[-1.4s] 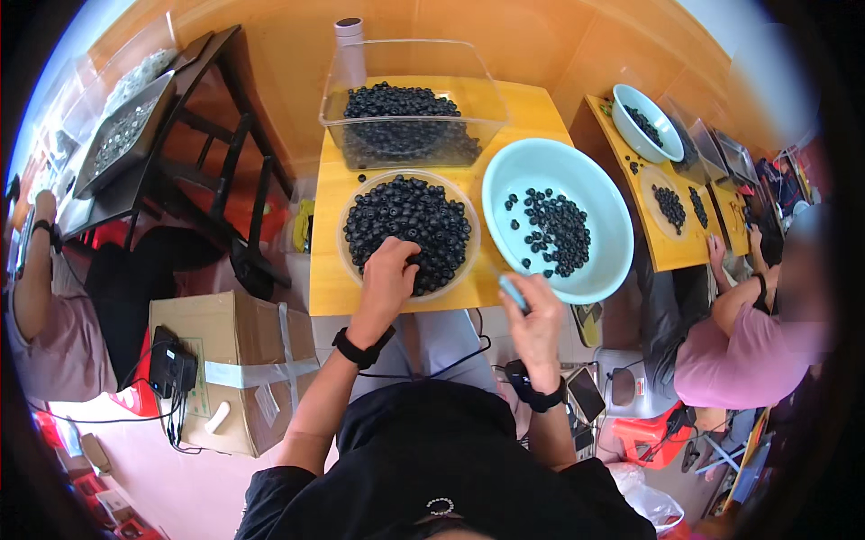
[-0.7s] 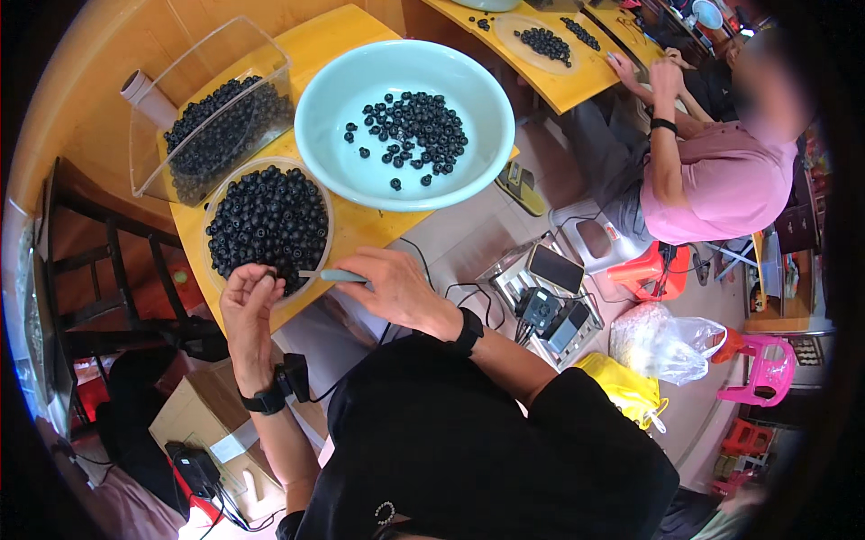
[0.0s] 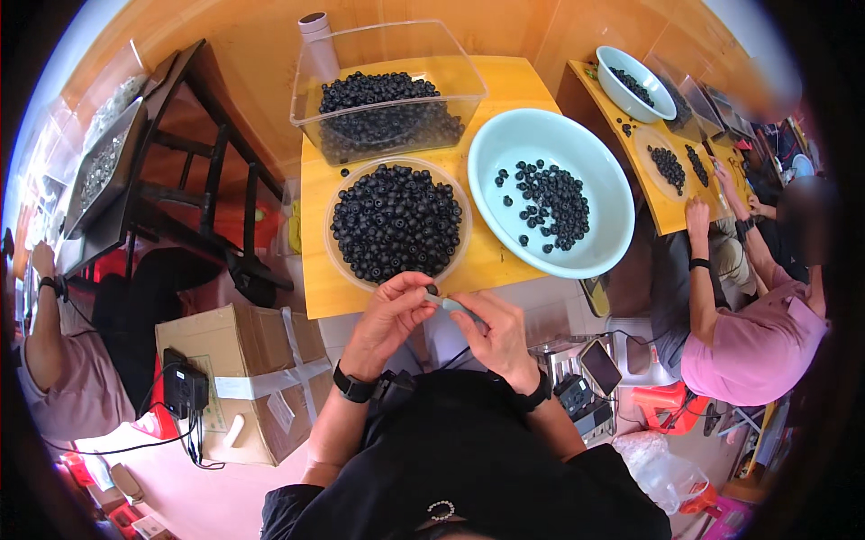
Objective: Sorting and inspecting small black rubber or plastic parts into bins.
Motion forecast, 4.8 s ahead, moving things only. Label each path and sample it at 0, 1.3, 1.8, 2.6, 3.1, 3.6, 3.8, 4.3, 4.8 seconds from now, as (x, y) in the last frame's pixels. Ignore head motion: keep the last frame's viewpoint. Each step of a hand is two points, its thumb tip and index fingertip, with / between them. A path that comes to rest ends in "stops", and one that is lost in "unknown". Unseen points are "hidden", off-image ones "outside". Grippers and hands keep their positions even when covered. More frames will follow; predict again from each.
light blue craft knife: (457, 309) (459, 306) (454, 306) (576, 240) (488, 291) (472, 300) (440, 302) (428, 300) (435, 271)
small black ring part: hidden hidden hidden hidden (373, 275) (392, 274) (403, 282) (408, 286) (408, 303)
left hand: (419, 291)/(425, 277) (412, 297)/(415, 287) (415, 300)/(419, 288) (362, 273)/(357, 263) (379, 280)/(371, 268) (384, 278)/(383, 266) (391, 286)/(394, 270) (394, 290)/(401, 278) (392, 300)/(399, 290)
right hand: (456, 313)/(457, 298) (456, 311)/(456, 294) (450, 316)/(454, 298) (557, 243)/(571, 215) (481, 292)/(480, 280) (465, 299)/(461, 283) (438, 309)/(432, 290) (431, 307)/(428, 285) (444, 289)/(441, 270)

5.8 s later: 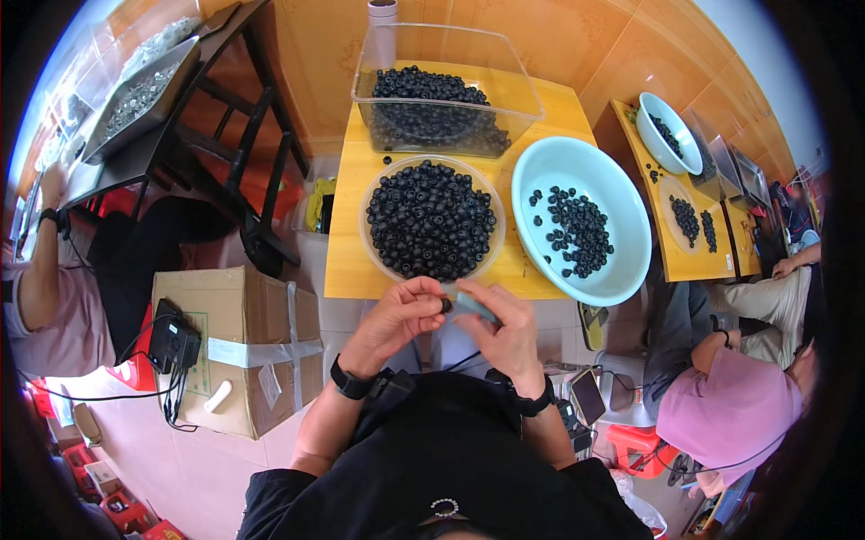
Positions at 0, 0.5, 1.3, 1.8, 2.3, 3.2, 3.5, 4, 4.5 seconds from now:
light blue craft knife: (472, 305) (589, 256) (517, 295) (467, 299) (460, 302) (466, 278) (486, 291) (469, 304) (592, 259)
small black ring part: hidden hidden hidden (434, 278) (440, 284) (437, 296) (440, 289) (450, 319) hidden
left hand: (432, 301)/(436, 289) (408, 264)/(409, 256) (424, 263)/(428, 252) (423, 280)/(430, 264) (425, 284)/(432, 272) (425, 292)/(432, 282) (428, 287)/(432, 277) (439, 315)/(446, 299) (410, 276)/(408, 263)
right hand: (463, 309)/(463, 285) (580, 259)/(595, 234) (513, 297)/(513, 284) (464, 307)/(461, 288) (459, 310)/(459, 289) (471, 289)/(475, 269) (474, 294)/(477, 277) (452, 320)/(449, 307) (573, 260)/(586, 239)

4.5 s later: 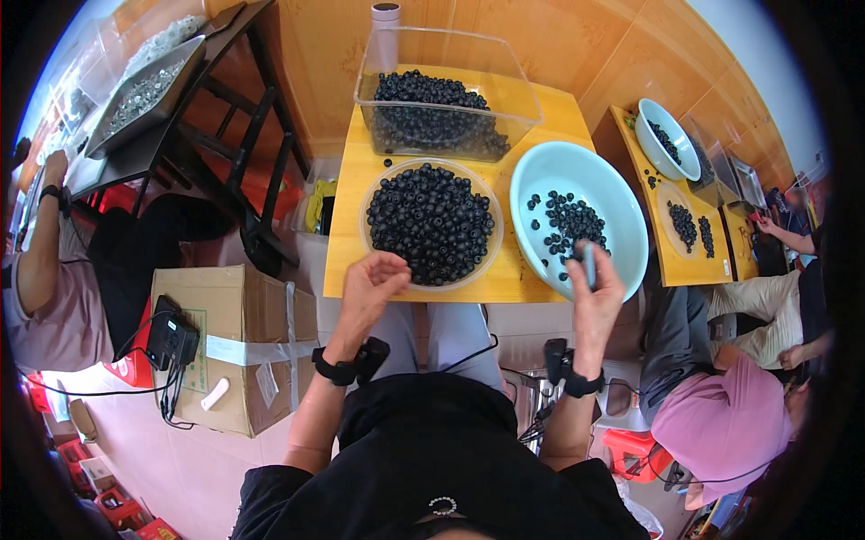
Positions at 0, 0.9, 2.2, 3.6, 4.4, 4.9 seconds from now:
light blue craft knife: (588, 263) (523, 292) (460, 305) (585, 257) (429, 308) (423, 321)
small black ring part: hidden (417, 259) (440, 289) hidden hidden hidden
left hand: (409, 278)/(406, 264) (417, 266)/(415, 253) (429, 292)/(432, 281) (423, 293)/(429, 292) (448, 299)/(469, 300) (445, 308)/(465, 319)
right hand: (569, 264)/(582, 243) (515, 295)/(518, 284) (460, 310)/(460, 296) (574, 264)/(588, 243) (451, 339)/(466, 296) (474, 341)/(473, 324)

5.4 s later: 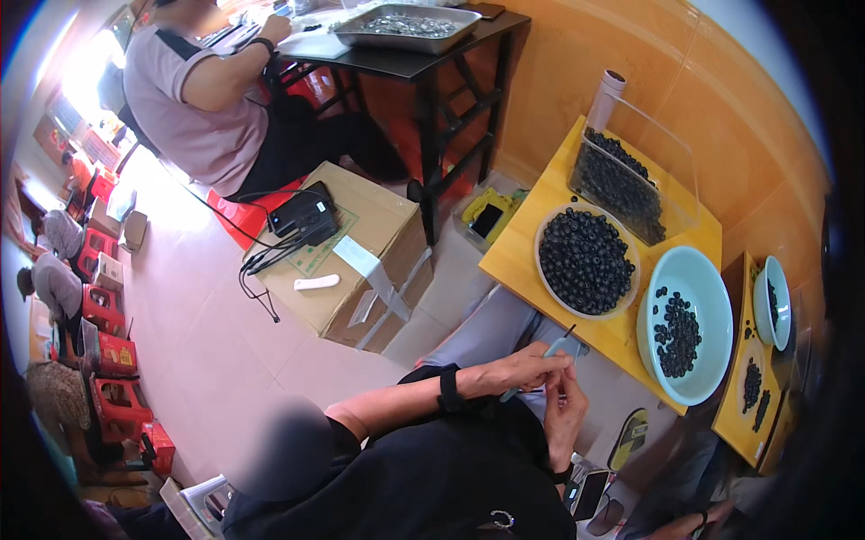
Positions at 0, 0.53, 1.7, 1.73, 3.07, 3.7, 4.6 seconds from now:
light blue craft knife: (543, 359) (551, 375) (516, 309) (516, 310) (519, 312) stops
left hand: (572, 360)/(560, 383) (568, 389)/(561, 401) (537, 310)/(538, 323) (536, 310)/(537, 323) (537, 321)/(535, 334) stops
right hand: (553, 383)/(561, 360) (545, 382)/(547, 377) (600, 502)/(598, 499) (597, 510)/(595, 508) (541, 528)/(535, 537) (529, 519)/(524, 539) (524, 519)/(523, 538)

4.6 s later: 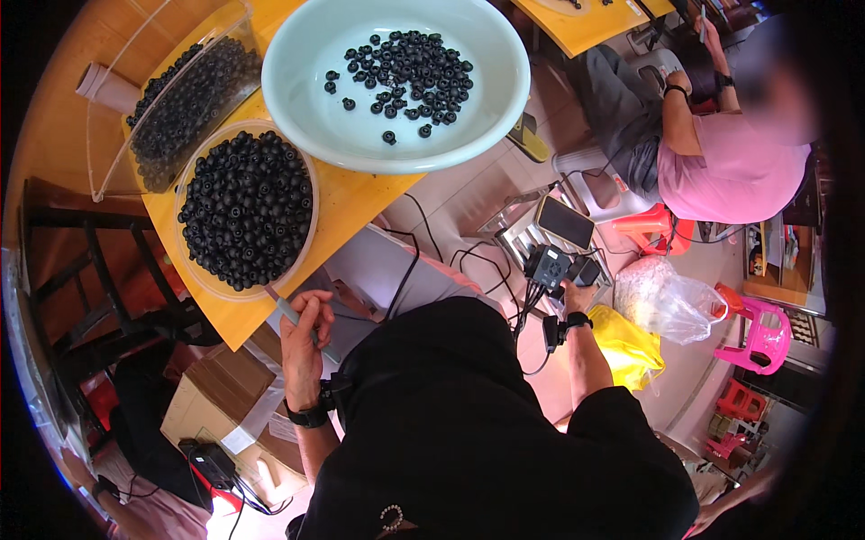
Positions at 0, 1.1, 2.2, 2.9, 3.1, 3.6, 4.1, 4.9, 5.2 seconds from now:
light blue craft knife: (297, 320) (303, 320) (292, 331) (284, 343) (285, 345) (289, 348) (290, 348) (285, 342) (285, 336)
left hand: (311, 296)/(327, 296) (318, 300)/(333, 298) (297, 305)/(327, 294) (287, 316)/(301, 282) (283, 316)/(301, 287) (291, 319)/(306, 291) (292, 317)/(308, 292) (289, 312)/(310, 294) (291, 307)/(310, 286)
right hand: (560, 279)/(582, 282) (525, 272)/(563, 244) (392, 287)/(388, 272) (327, 344)/(310, 328) (321, 346)/(307, 328) (322, 348)/(310, 329) (321, 348)/(311, 328) (318, 343)/(306, 323) (318, 338)/(304, 321)

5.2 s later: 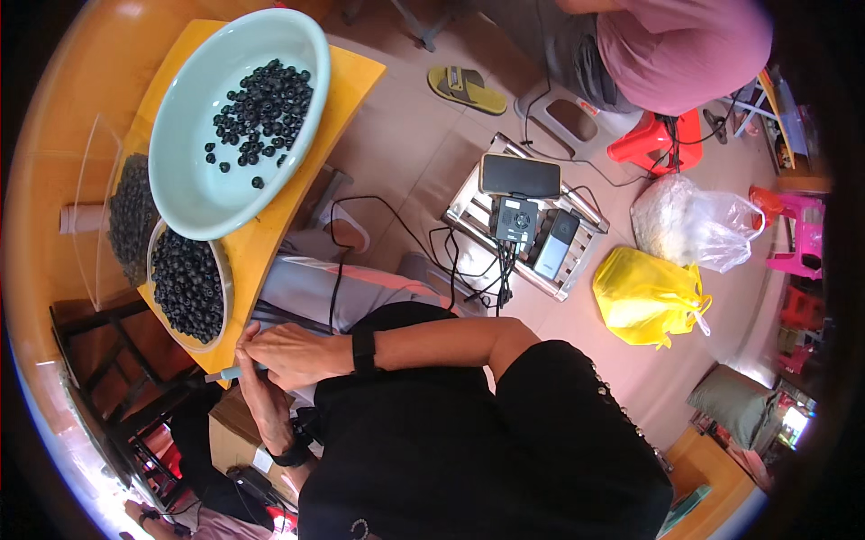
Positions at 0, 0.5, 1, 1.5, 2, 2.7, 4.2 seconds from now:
light blue craft knife: (241, 371) (255, 281) (248, 271) (249, 258) (207, 286) (217, 319) (221, 321)
small black ring part: hidden hidden hidden (194, 289) (200, 320) (201, 320) (203, 331)
left hand: (233, 349)/(254, 325) (212, 360)/(206, 340) (197, 285)/(182, 274) (199, 298)/(193, 291) (196, 328)/(192, 314) (200, 330)/(195, 318) (202, 340)/(200, 331)
right hand: (271, 367)/(256, 355) (251, 299)/(246, 289) (246, 281)/(238, 269) (250, 273)/(241, 264) (215, 290)/(197, 280) (221, 322)/(207, 313) (227, 323)/(213, 316)

